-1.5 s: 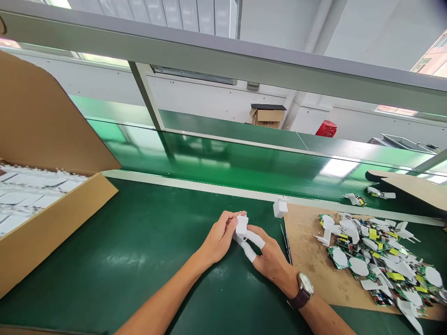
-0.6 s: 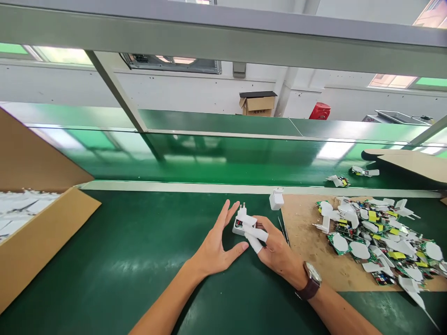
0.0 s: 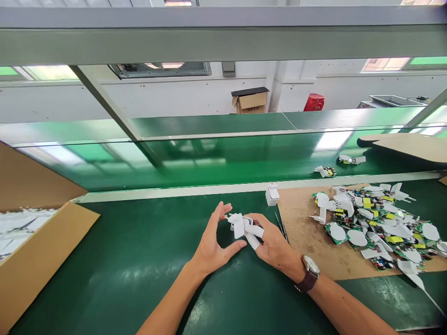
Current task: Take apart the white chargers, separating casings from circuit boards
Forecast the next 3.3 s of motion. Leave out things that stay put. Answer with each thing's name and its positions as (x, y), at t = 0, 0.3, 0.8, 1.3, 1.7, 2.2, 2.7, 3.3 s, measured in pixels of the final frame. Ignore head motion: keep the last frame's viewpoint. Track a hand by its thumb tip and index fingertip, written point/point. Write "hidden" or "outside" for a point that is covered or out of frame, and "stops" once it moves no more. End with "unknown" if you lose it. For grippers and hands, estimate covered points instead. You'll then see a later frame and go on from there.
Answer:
left hand: (242, 239)/(222, 203) (236, 231)/(236, 215) (234, 228)/(233, 217) (239, 237)/(223, 203) (244, 244)/(228, 206) (243, 242)/(228, 213) (240, 235)/(240, 217) (245, 235)/(242, 234)
right hand: (252, 235)/(239, 224) (250, 234)/(238, 223) (247, 234)/(237, 224) (250, 234)/(238, 223) (247, 228)/(241, 221) (247, 225)/(236, 224) (244, 231)/(246, 216) (240, 245)/(240, 210)

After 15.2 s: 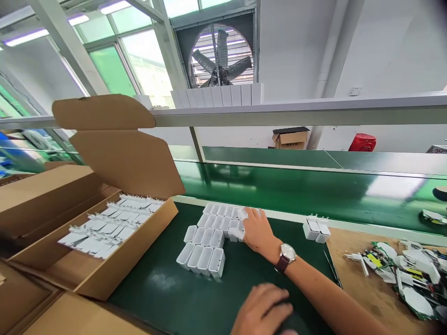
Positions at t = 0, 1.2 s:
left hand: outside/(295, 315) (205, 196)/(198, 205)
right hand: (242, 231)/(245, 227) (242, 226)/(242, 218)

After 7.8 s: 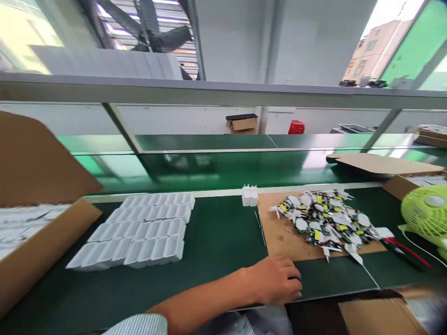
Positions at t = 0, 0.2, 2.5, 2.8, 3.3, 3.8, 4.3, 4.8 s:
left hand: (300, 300)/(295, 290) (274, 276)/(273, 264) (113, 195)/(110, 209) (103, 207)/(108, 219) (140, 236)/(142, 215) (167, 264)/(168, 254) (130, 276)/(143, 227) (128, 266)/(127, 229)

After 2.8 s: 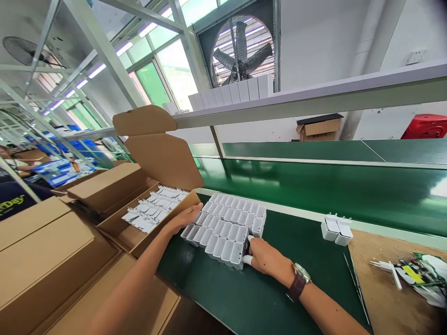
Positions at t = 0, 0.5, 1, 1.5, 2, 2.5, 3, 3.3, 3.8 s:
single white casing: hidden hidden hidden (233, 252) (233, 252) (233, 252) (237, 254) (269, 258) (311, 252)
left hand: (205, 203)/(204, 211) (224, 238)/(225, 217) (240, 273)/(241, 263) (213, 267)/(225, 228) (212, 256)/(215, 224) (191, 221)/(190, 212) (229, 260)/(227, 261) (263, 263)/(256, 263) (311, 260)/(304, 260)
right hand: (249, 259)/(250, 257) (272, 229)/(268, 225) unknown

